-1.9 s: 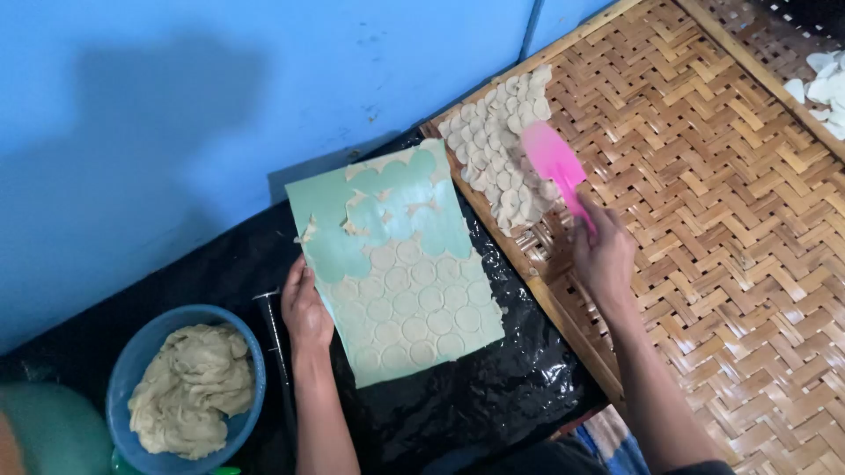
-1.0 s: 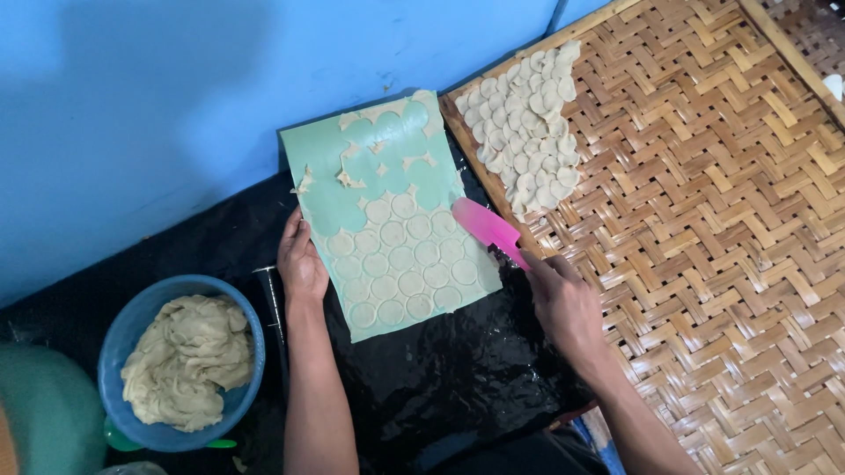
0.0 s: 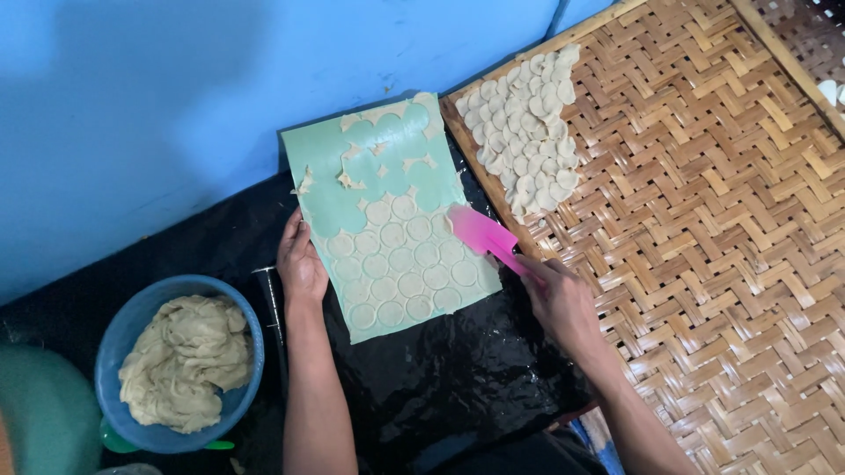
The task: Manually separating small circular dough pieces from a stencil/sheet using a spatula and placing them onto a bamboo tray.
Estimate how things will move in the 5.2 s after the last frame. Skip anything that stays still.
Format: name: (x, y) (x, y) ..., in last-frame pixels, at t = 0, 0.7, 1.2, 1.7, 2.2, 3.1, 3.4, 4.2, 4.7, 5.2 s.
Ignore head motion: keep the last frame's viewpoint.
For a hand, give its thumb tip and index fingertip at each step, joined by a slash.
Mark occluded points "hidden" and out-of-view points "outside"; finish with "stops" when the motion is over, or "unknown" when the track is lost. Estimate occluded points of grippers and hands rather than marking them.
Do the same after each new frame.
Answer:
pink spatula: (490, 237) (566, 173) (607, 135) (606, 139) (599, 175) (553, 207) (545, 224) (556, 212) (550, 214) (517, 210)
green plastic sheet with cut dough: (389, 216) (394, 216) (397, 215) (399, 218) (407, 229) (384, 275) (414, 297) (425, 260) (461, 255) (427, 261)
small dough disc: (448, 223) (533, 143) (576, 104) (584, 108) stops
left hand: (305, 222)/(306, 203) (309, 218)/(310, 200) (313, 218)/(314, 199) (309, 219)/(316, 198) (292, 209)/(321, 195) (292, 326)/(284, 308) (346, 366)/(356, 350) (287, 386)/(357, 317) (390, 309)/(393, 272) (386, 297)/(394, 283)
right hand: (525, 278)/(519, 256) (591, 229)/(591, 210) (618, 179)/(623, 163) (625, 196)/(626, 167) (615, 234)/(619, 204) (569, 264)/(575, 236) (532, 291)/(541, 288) (509, 298)/(512, 307) (550, 289)/(562, 298) (531, 280)/(552, 265)

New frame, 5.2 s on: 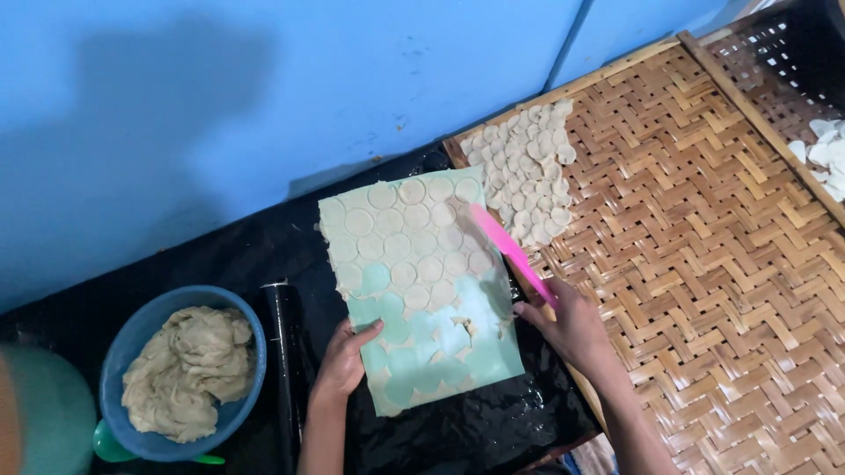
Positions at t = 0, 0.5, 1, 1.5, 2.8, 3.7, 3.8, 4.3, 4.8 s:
pink spatula: (504, 243) (498, 267) (504, 265) (502, 264) (552, 238) (607, 188) (611, 185) (492, 260) (485, 261)
green plastic sheet with cut dough: (420, 289) (406, 279) stops
small dough disc: hidden (457, 251) (457, 251) (457, 251) (528, 209) (568, 162) stops
left hand: (379, 322)/(387, 310) (368, 312)/(361, 287) stops
right hand: (518, 308)/(538, 295) (534, 311)/(536, 294) (536, 314)/(533, 288) (533, 309)/(529, 286) (578, 291)/(570, 276) (625, 234)/(627, 210) (628, 240)/(632, 213) (525, 307)/(518, 278) (523, 300)/(515, 278)

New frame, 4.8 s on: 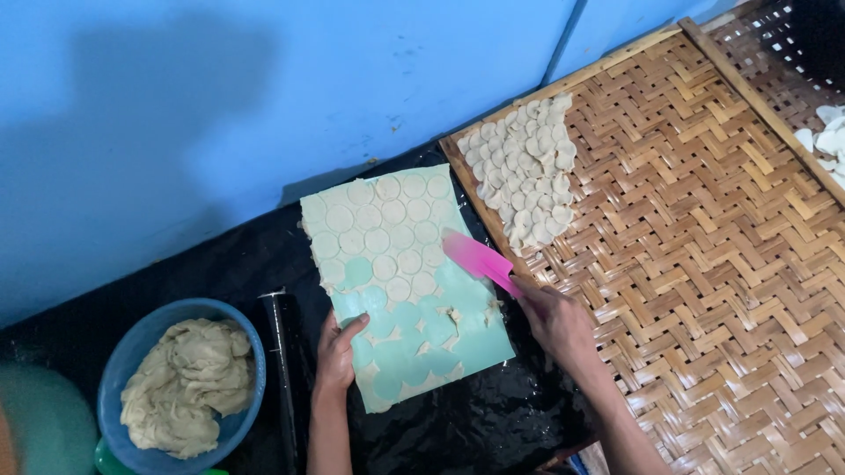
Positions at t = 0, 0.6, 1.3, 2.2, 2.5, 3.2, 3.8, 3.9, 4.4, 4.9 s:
pink spatula: (483, 261) (477, 264) (513, 247) (611, 206) (622, 198) (498, 248) (486, 254) (488, 254) (499, 248) (496, 257)
small dough disc: (433, 255) (437, 252) (474, 223) (573, 177) stops
small dough disc: hidden hidden hidden (455, 230) (455, 230) (455, 230) (452, 231) (454, 231) (470, 220) (451, 252)
right hand: (522, 301)/(514, 278) (515, 306)/(505, 281) (549, 297)/(541, 279) (624, 254)/(628, 231) (629, 259)/(641, 227) (524, 296)/(522, 267) (517, 302)/(513, 276) (516, 302)/(513, 279) (537, 304)/(526, 282) (526, 306)/(522, 277)

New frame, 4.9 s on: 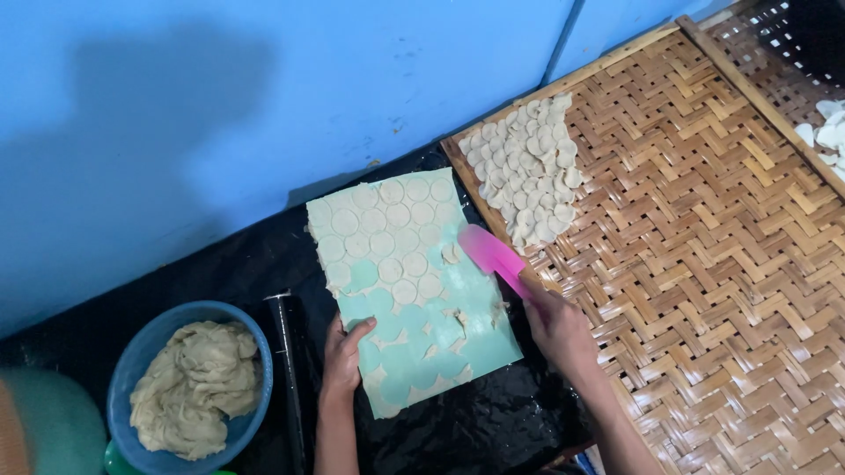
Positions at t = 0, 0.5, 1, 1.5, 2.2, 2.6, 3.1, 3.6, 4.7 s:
pink spatula: (496, 257) (488, 269) (489, 271) (526, 242) (610, 226) (619, 219) (473, 285) (475, 286) (456, 282)
small dough disc: (452, 253) (449, 255) (450, 253) (495, 211) (580, 191) (572, 192) stops
right hand: (527, 307)/(523, 278) (524, 320)/(517, 290) (527, 319)/(519, 298) (552, 300)/(544, 279) (617, 274)/(623, 253) (622, 277)/(635, 249) (514, 329)/(506, 303) (519, 326)/(511, 305) (512, 316)/(494, 295)

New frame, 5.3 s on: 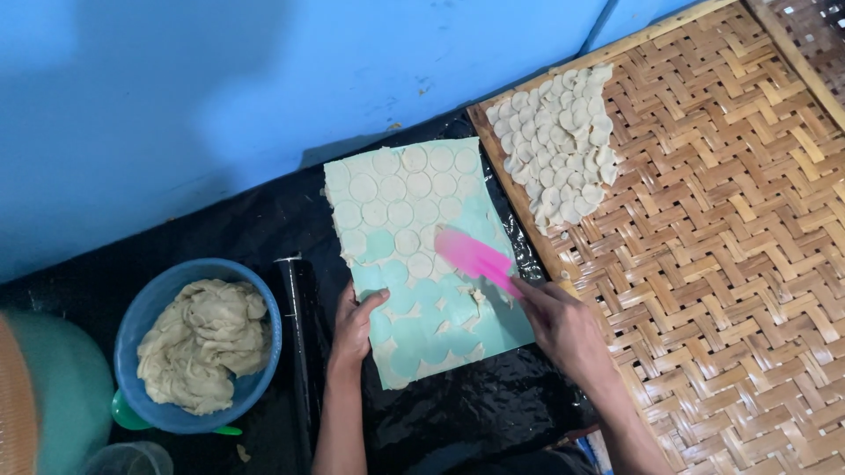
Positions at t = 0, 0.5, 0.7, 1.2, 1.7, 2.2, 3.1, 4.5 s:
pink spatula: (481, 260) (474, 269) (473, 274) (478, 286) (502, 278) (489, 277) (521, 272) (512, 265)
small dough disc: (445, 263) (445, 263) (445, 263) (445, 263) (445, 263) (449, 263) (479, 248) (592, 192)
right hand: (523, 305)/(515, 280) (523, 316)/(512, 287) (525, 321)/(512, 291) (535, 335)/(515, 301) (549, 327)/(539, 303) (534, 326)/(525, 298) (565, 325)/(553, 306) (551, 321)/(544, 292)

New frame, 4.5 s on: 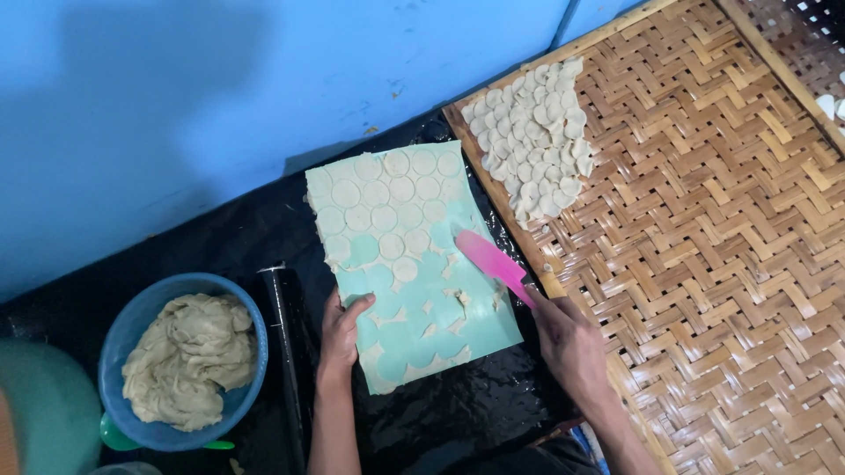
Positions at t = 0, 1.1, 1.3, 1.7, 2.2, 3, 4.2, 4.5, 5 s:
pink spatula: (495, 263) (503, 262) (544, 237) (617, 212) (635, 205) (453, 270) (467, 279) (487, 264) (500, 245)
small dough disc: (442, 235) (464, 241) (506, 207) (587, 175) stops
small dough disc: (404, 269) (404, 269) (404, 269) (404, 269) (404, 269) (404, 269) (425, 261) (453, 245) (455, 242)
right hand: (536, 316)/(528, 288) (544, 310)/(539, 289) (572, 297)/(566, 275) (630, 266)/(633, 248) (639, 279)/(649, 245) (499, 316)/(488, 287) (512, 318)/(499, 305) (529, 311)/(521, 297) (536, 301)/(533, 275)

